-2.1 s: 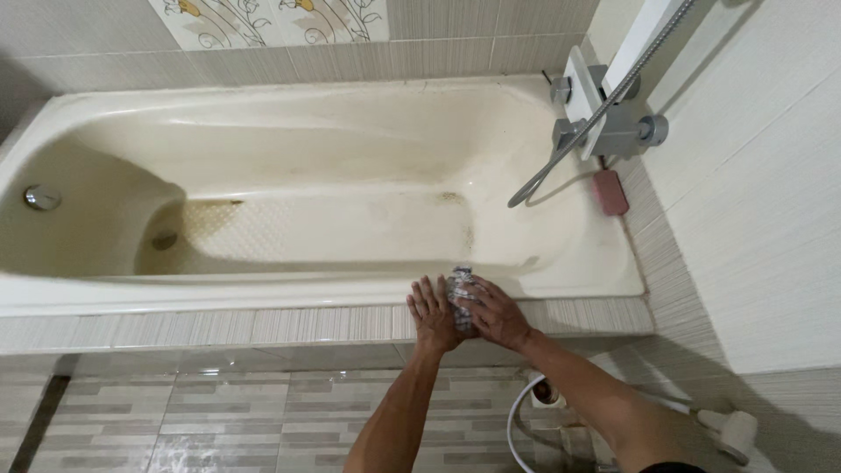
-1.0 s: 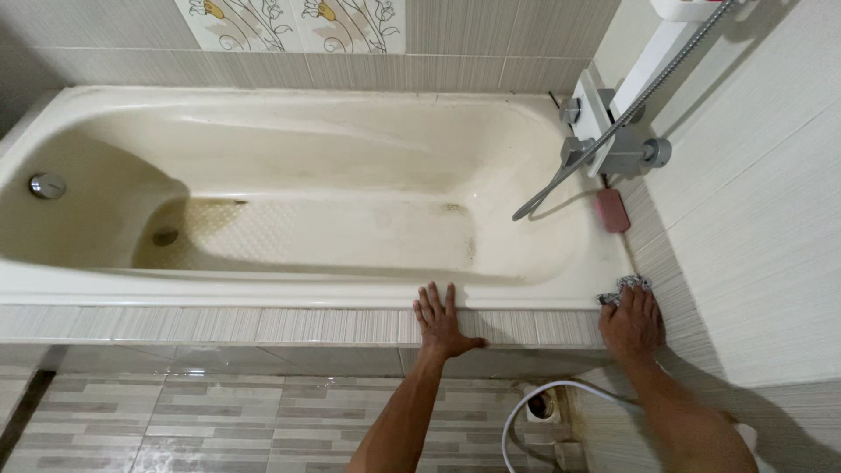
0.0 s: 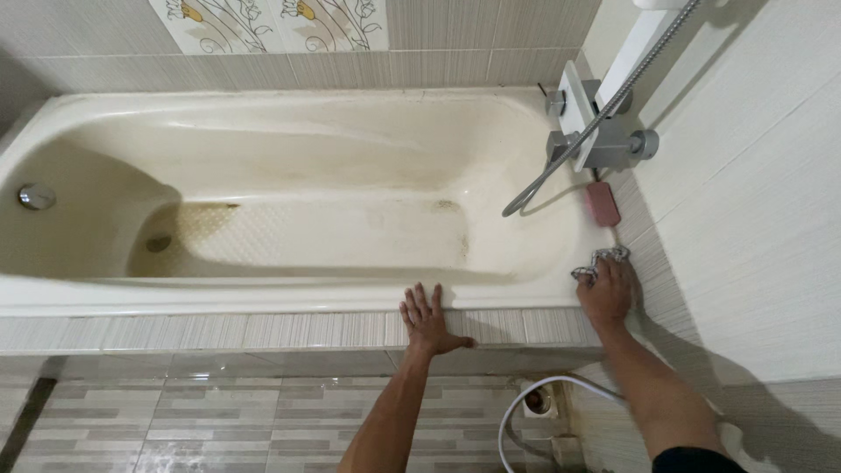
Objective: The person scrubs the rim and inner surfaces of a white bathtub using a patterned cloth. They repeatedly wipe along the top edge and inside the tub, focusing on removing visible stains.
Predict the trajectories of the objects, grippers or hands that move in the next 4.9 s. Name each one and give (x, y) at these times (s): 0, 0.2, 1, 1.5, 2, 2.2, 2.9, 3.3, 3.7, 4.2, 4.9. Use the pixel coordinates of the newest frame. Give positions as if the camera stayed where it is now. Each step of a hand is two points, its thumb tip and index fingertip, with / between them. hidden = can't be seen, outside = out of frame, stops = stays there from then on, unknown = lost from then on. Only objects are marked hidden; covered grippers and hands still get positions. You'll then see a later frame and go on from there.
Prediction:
black and white patterned cloth: (603, 263) (593, 271) (578, 271) (564, 261) (460, 293) (435, 296) (437, 297) (436, 296) (420, 298) (277, 301) (169, 295)
left hand: (474, 347)/(435, 285) (469, 317)/(435, 287) (459, 308)/(435, 286) (459, 307)/(434, 286) (470, 323)/(436, 287) (467, 326)/(431, 294) (467, 326)/(439, 281) (452, 323)/(442, 288) (423, 322)/(414, 293) (288, 324)/(264, 295) (197, 305)/(157, 293)
right hand: (587, 276)/(602, 259) (582, 288)/(592, 270) (572, 287)/(575, 266) (558, 276)/(561, 261) (463, 285)/(464, 281) (440, 283)/(437, 268) (447, 273)/(435, 259) (450, 275)/(447, 274) (442, 279)/(448, 262) (449, 274)/(447, 270) (445, 282)/(447, 280)

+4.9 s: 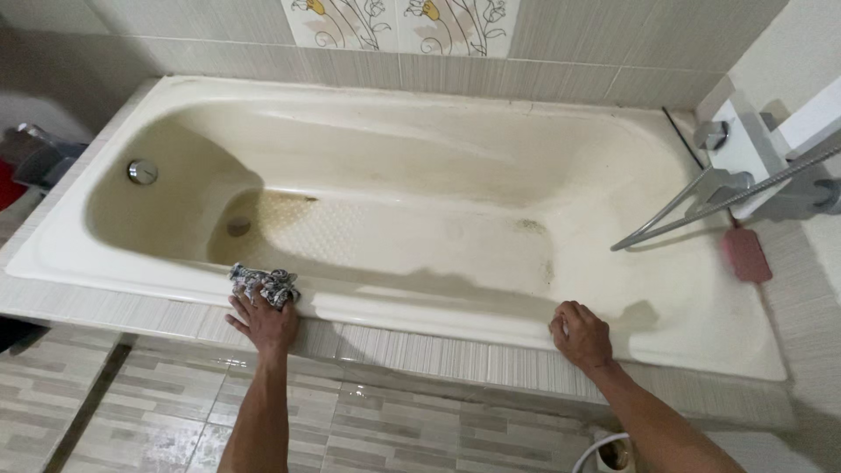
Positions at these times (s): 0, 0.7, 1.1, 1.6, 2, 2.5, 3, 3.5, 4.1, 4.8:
black and white patterned cloth: (267, 285) (455, 307) (553, 323) (557, 331) (551, 330) (694, 335) (758, 335) (750, 321) (727, 314) (746, 305)
left hand: (291, 299)/(256, 281) (472, 326)/(444, 300) (569, 356)/(543, 316) (569, 378)/(528, 310) (566, 390)/(520, 317) (562, 388)/(519, 314) (562, 387)/(518, 315) (540, 345)/(511, 312) (532, 340)/(512, 313) (539, 343)/(518, 315)
right hand: (558, 318)/(560, 316) (567, 311)/(563, 311) (570, 323)/(569, 303) (556, 339)/(559, 310) (544, 351)/(542, 316) (683, 342)/(704, 325) (727, 341)/(741, 319) (713, 329)/(737, 313) (698, 325)/(716, 308) (702, 308)/(738, 293)

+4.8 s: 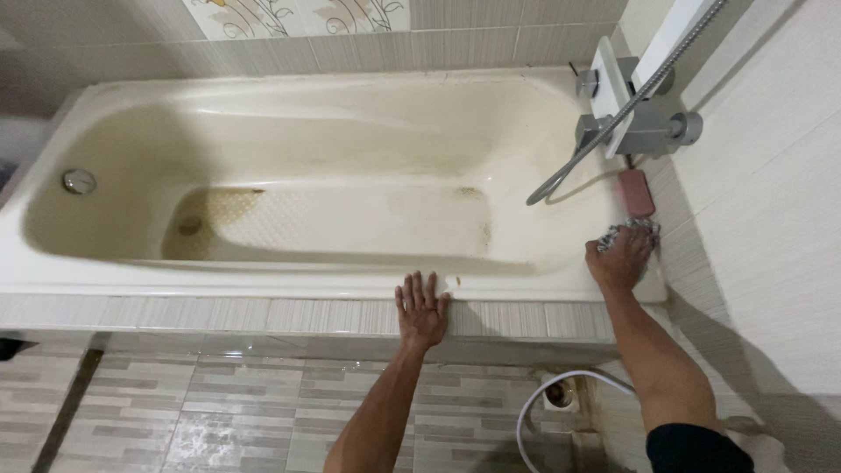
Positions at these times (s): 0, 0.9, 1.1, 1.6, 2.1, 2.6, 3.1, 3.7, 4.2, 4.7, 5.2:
black and white patterned cloth: (628, 234) (637, 277) (606, 283) (501, 275) (443, 281) (447, 280) (446, 269) (386, 287) (285, 288) (277, 280) (372, 284)
left hand: (444, 293)/(428, 271) (442, 292)/(427, 271) (442, 292)/(427, 270) (448, 290)/(429, 270) (445, 291)/(428, 272) (442, 292)/(422, 271) (451, 297)/(456, 266) (393, 299)/(381, 269) (300, 300)/(277, 272) (290, 288)/(259, 272) (384, 294)/(359, 273)
right hand: (592, 243)/(622, 224) (601, 273)/(639, 272) (570, 282)/(607, 279) (478, 298)/(495, 272) (448, 309)/(459, 255) (465, 284)/(465, 263) (454, 281)/(463, 264) (457, 277)/(460, 272) stops

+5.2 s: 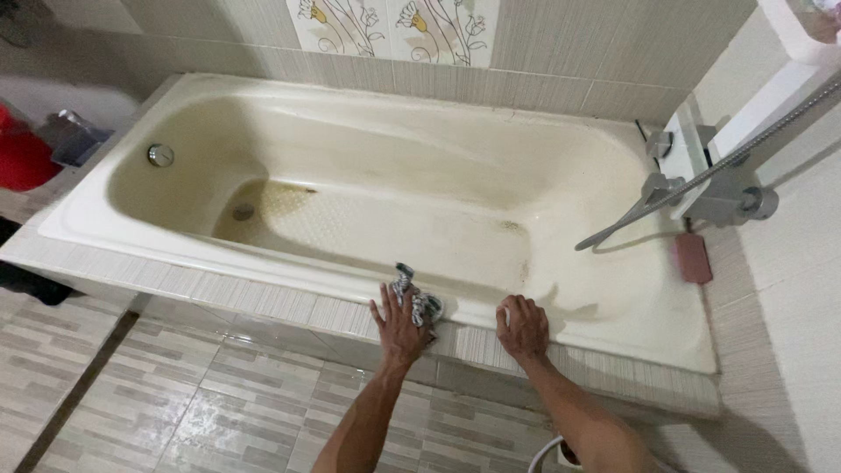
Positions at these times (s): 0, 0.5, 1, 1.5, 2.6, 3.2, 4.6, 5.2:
black and white patterned cloth: (418, 301) (486, 313) (490, 325) (488, 322) (698, 343) (639, 341) (667, 337) (472, 304)
left hand: (428, 313)/(408, 287) (510, 350)/(485, 302) (469, 338)/(448, 298) (469, 333)/(451, 295) (467, 338)/(448, 297) (469, 338)/(448, 295) (471, 337)/(449, 294) (472, 347)/(445, 295)
right hand: (502, 309)/(505, 309) (503, 310)/(507, 298) (504, 309)/(510, 290) (487, 343)/(479, 324) (674, 366)/(684, 326) (614, 348)/(629, 325) (653, 336)/(675, 322) (464, 318)/(473, 293)

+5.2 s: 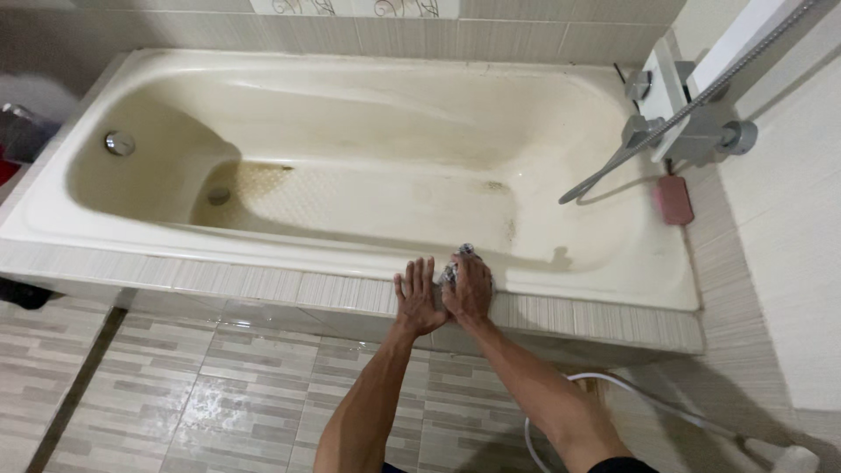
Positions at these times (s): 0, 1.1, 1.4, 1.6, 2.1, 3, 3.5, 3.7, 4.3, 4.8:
black and white patterned cloth: (456, 267) (423, 281) (350, 273) (297, 266) (218, 255) (268, 255) (399, 276) (433, 289) (446, 278) (448, 280)
left hand: (459, 309)/(429, 261) (424, 299)/(406, 261) (346, 296)/(335, 254) (297, 289)/(282, 249) (224, 274)/(201, 241) (281, 263)/(270, 243) (421, 290)/(401, 252) (452, 304)/(445, 254) (437, 305)/(438, 267) (436, 306)/(449, 263)
right hand: (449, 281)/(456, 257) (457, 268)/(461, 259) stops

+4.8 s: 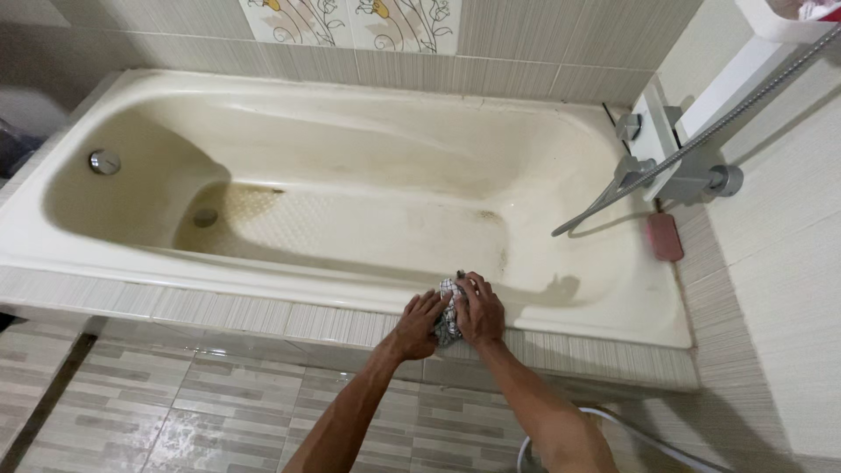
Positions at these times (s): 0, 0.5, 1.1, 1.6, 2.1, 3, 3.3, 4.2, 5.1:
black and white patterned cloth: (449, 310) (452, 308) (445, 311) (460, 312) (481, 316) (439, 310) (450, 306) (672, 323) (633, 313)
left hand: (436, 336)/(450, 292) (447, 333)/(445, 290) (451, 356)/(433, 287) (455, 354)/(428, 280) (455, 356)/(436, 284) (454, 344)/(436, 286) (456, 345)/(433, 281) (449, 317)/(440, 291) (449, 313)/(440, 288)
right hand: (459, 297)/(459, 284) (446, 305)/(453, 279) (435, 332)/(435, 287) (455, 329)/(461, 299) (476, 332)/(483, 300) (438, 336)/(441, 289) (446, 327)/(453, 291) (673, 351)/(680, 319) (618, 321)/(634, 296)

